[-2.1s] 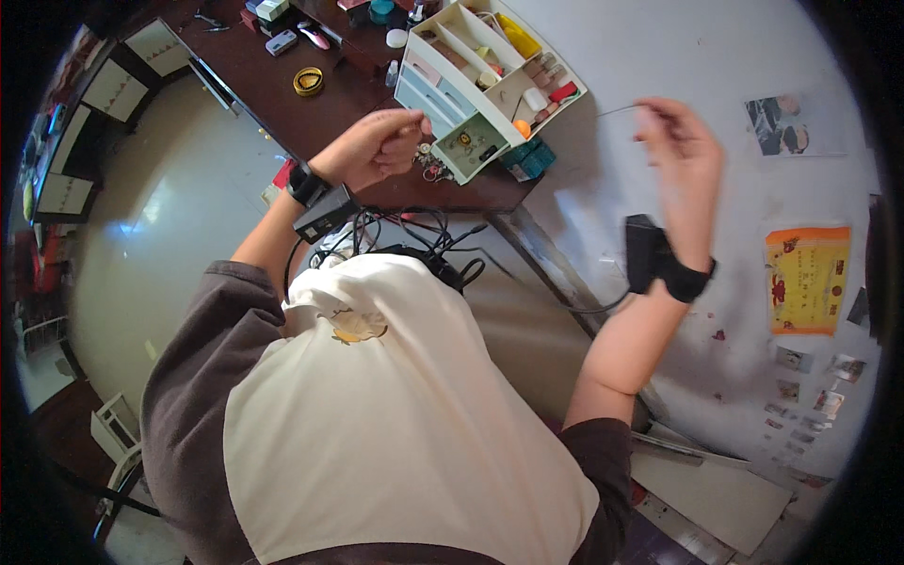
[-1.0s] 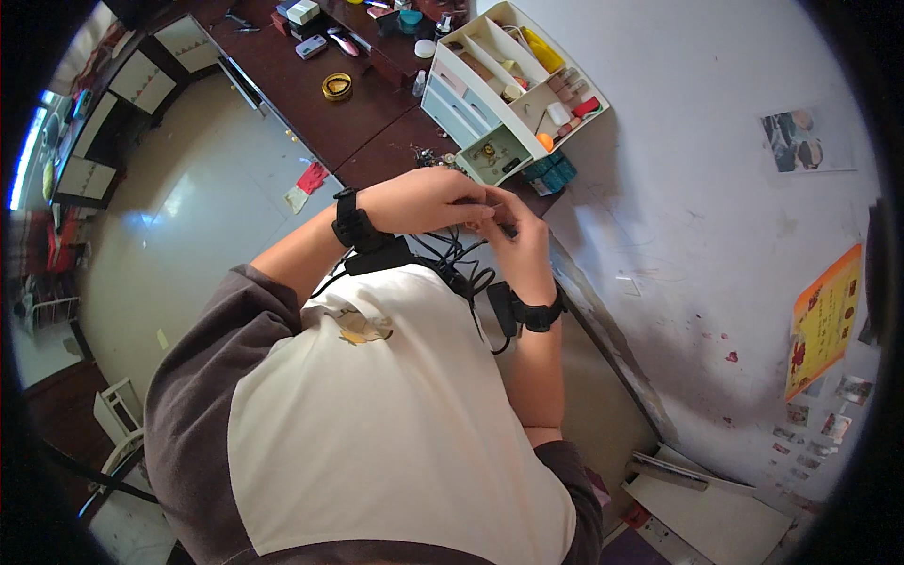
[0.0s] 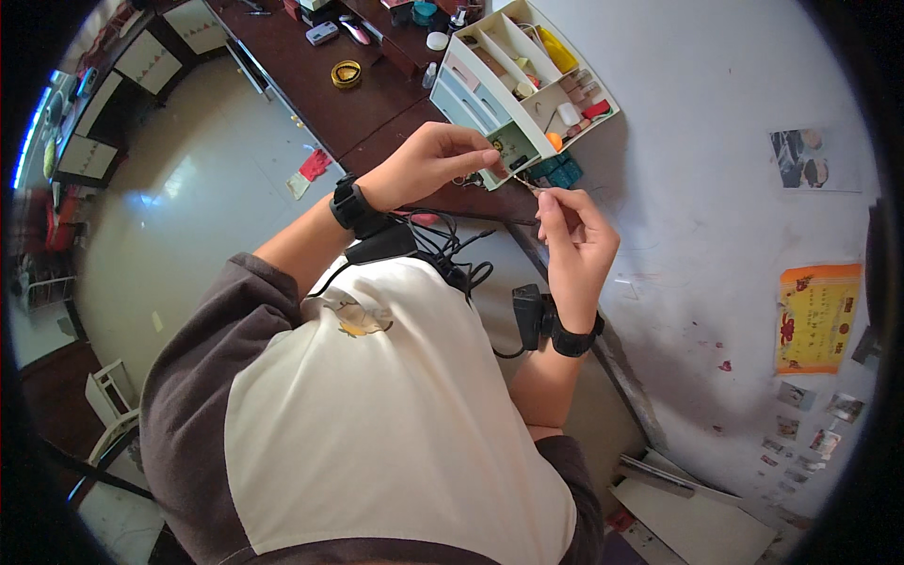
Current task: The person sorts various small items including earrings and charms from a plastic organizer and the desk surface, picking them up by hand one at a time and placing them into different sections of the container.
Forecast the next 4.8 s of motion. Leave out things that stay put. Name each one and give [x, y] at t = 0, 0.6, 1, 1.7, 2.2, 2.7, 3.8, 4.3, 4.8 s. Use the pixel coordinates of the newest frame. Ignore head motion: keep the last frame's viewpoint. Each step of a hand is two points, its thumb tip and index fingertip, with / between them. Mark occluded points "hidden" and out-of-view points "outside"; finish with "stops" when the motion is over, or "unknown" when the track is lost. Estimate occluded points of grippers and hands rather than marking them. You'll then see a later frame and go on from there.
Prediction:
thin silver chain necklace: [520, 178] [542, 185] [544, 165] [514, 175] [516, 150] [569, 153] [535, 92] [501, 80] [496, 128]
left hand: [493, 159]/[500, 167] [524, 177]/[534, 199] [513, 144]/[519, 169] [513, 167]/[512, 165] [507, 147]/[509, 146] [555, 161]/[563, 155] [525, 81]/[536, 77] [482, 68]/[489, 62] [438, 91]/[447, 95]
right hand: [544, 199]/[540, 196] [561, 183]/[557, 178] [575, 179]/[568, 176] [514, 183]/[524, 152] [528, 157]/[529, 154] [585, 145]/[582, 144] [559, 89]/[515, 82] [513, 94]/[511, 88] [526, 161]/[526, 161]

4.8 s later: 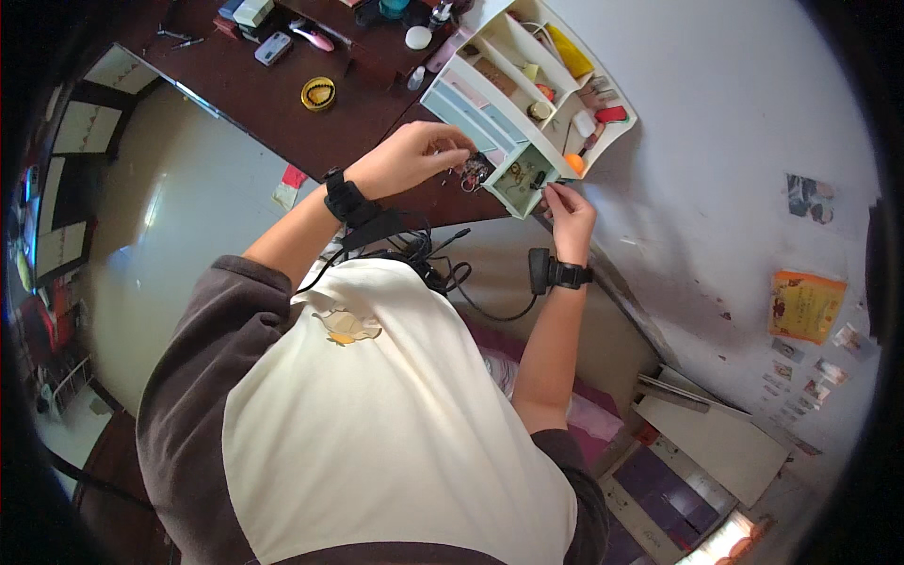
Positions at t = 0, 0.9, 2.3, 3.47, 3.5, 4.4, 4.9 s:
thin silver chain necklace: [523, 169] hidden [570, 215] [490, 198] [494, 203] hidden hidden
left hand: [465, 156]/[471, 150] [545, 235]/[553, 248] [527, 223]/[535, 207] [473, 224]/[470, 210] [474, 223]/[471, 211] [390, 165]/[392, 151] [412, 158]/[417, 145]
right hand: [549, 188]/[548, 184] [538, 244]/[514, 232] [619, 221]/[629, 210] [526, 197]/[536, 182] [532, 195]/[541, 180] [584, 227]/[584, 221] [537, 302]/[535, 297]

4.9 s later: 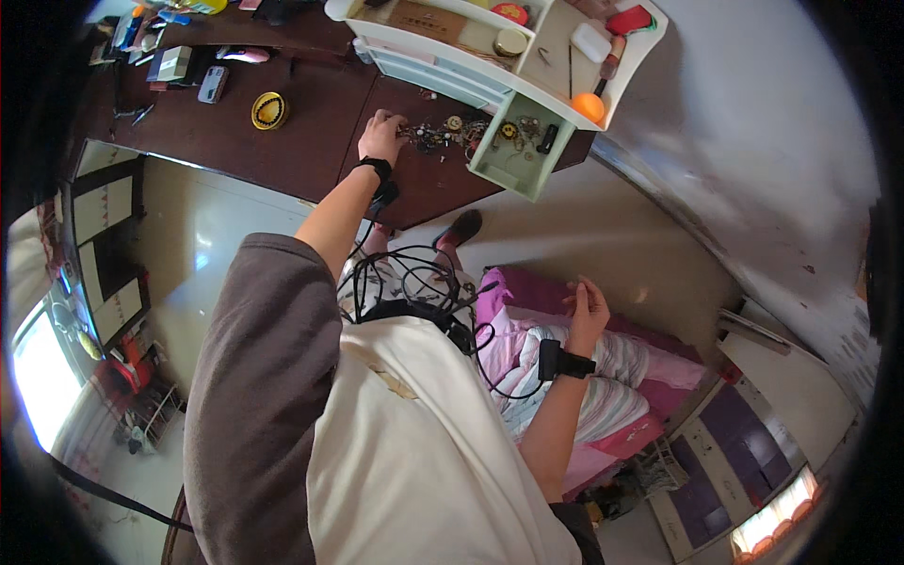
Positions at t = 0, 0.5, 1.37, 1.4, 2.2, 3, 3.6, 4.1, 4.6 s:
small pearl earring with chain: hidden hidden [412, 288] [398, 288] [230, 274] [240, 278] [448, 208] [537, 139] hidden
left hand: [403, 138]/[403, 122] [397, 124]/[389, 124] [382, 285]/[423, 267] [361, 283]/[404, 264] [178, 281]/[196, 238] [195, 270]/[216, 241] [419, 209]/[448, 191] [531, 131]/[539, 114] [517, 145]/[513, 130]
right hand: [583, 285]/[581, 277] [605, 271]/[602, 264] [429, 318]/[475, 189] [415, 316]/[452, 195] [358, 363]/[351, 338] [376, 382]/[376, 356] [615, 365]/[615, 291] [675, 333]/[679, 310] [699, 279]/[697, 262]

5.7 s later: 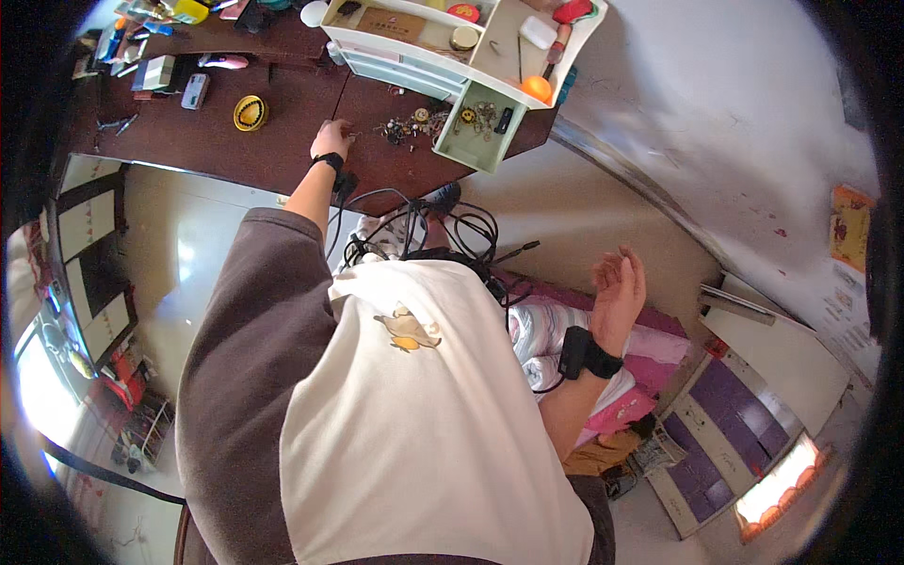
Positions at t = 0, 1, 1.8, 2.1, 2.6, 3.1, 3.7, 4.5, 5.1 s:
tiny stud earring: hidden hidden hidden [403, 113] [432, 248] [452, 266] [488, 235] hidden hidden
left hand: [352, 139]/[347, 128] [353, 140]/[350, 133] [360, 115]/[354, 110] [395, 118]/[399, 105] [418, 249]/[417, 222] [452, 261]/[455, 239] [480, 221]/[506, 228] [462, 100]/[481, 106] [363, 134]/[357, 119]
right hand: [628, 260]/[623, 247] [587, 288]/[584, 273] [565, 302]/[562, 288] [549, 272]/[548, 253] [419, 256]/[424, 231] [442, 282]/[449, 260] [490, 256]/[493, 247] [562, 233]/[565, 217] [592, 234]/[593, 223]

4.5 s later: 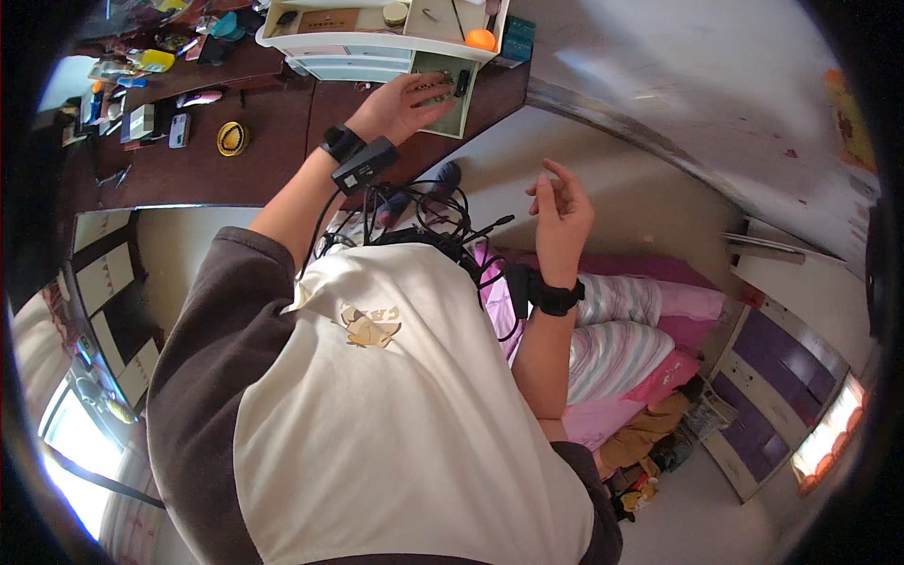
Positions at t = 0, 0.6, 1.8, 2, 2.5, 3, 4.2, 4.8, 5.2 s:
necklace with dark pendant: hidden hidden hidden hidden hidden [366, 131] hidden [520, 150] [521, 151]
left hand: [415, 72]/[440, 76] [344, 134]/[335, 122] [345, 133]/[337, 136] [345, 132]/[339, 136] [352, 134]/[344, 133] [345, 130]/[341, 132] outside [202, 209]/[176, 168] [443, 190]/[429, 162]
right hand: [546, 180]/[546, 164] [586, 182]/[586, 171] [563, 149]/[554, 145] [564, 146]/[553, 143] [557, 142]/[543, 145] [567, 150]/[554, 152] [484, 123]/[456, 92] [583, 167]/[459, 121] [619, 147]/[472, 105]

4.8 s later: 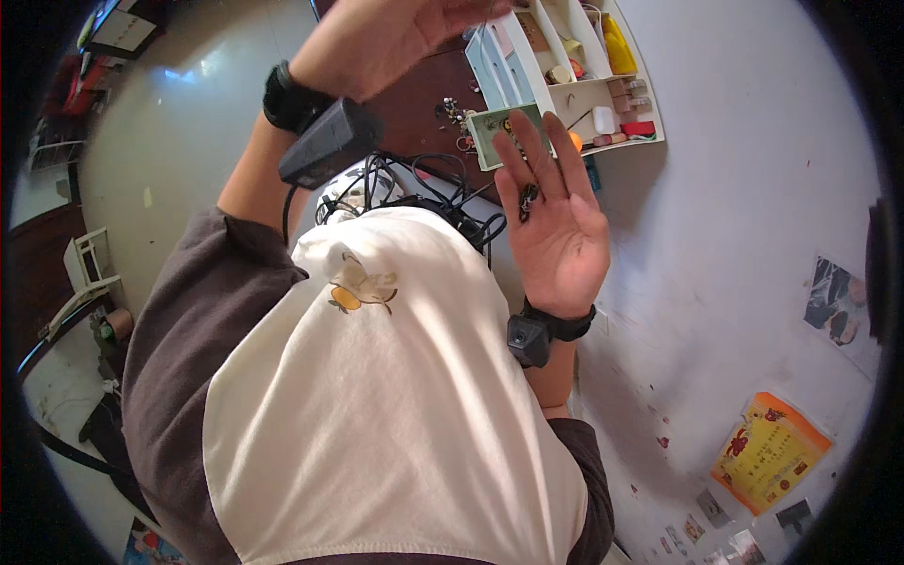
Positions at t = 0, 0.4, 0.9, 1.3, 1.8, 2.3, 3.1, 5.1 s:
necklace with dark pendant: [527, 201] [526, 203] [522, 197] [519, 184] [542, 179] [575, 191] [515, 133] [421, 46]
left hand: outside [505, 126]/[515, 111] [497, 193]/[515, 168] [510, 175]/[515, 158] [551, 168]/[538, 180] [553, 189]/[553, 195] [432, 64]/[437, 81] outside
right hand: [595, 188]/[551, 117] [626, 194]/[563, 123] [622, 177]/[560, 116] [562, 175]/[534, 130] [549, 187]/[549, 167] [578, 199]/[574, 183] [485, 115]/[483, 100] [365, 7]/[358, 1]

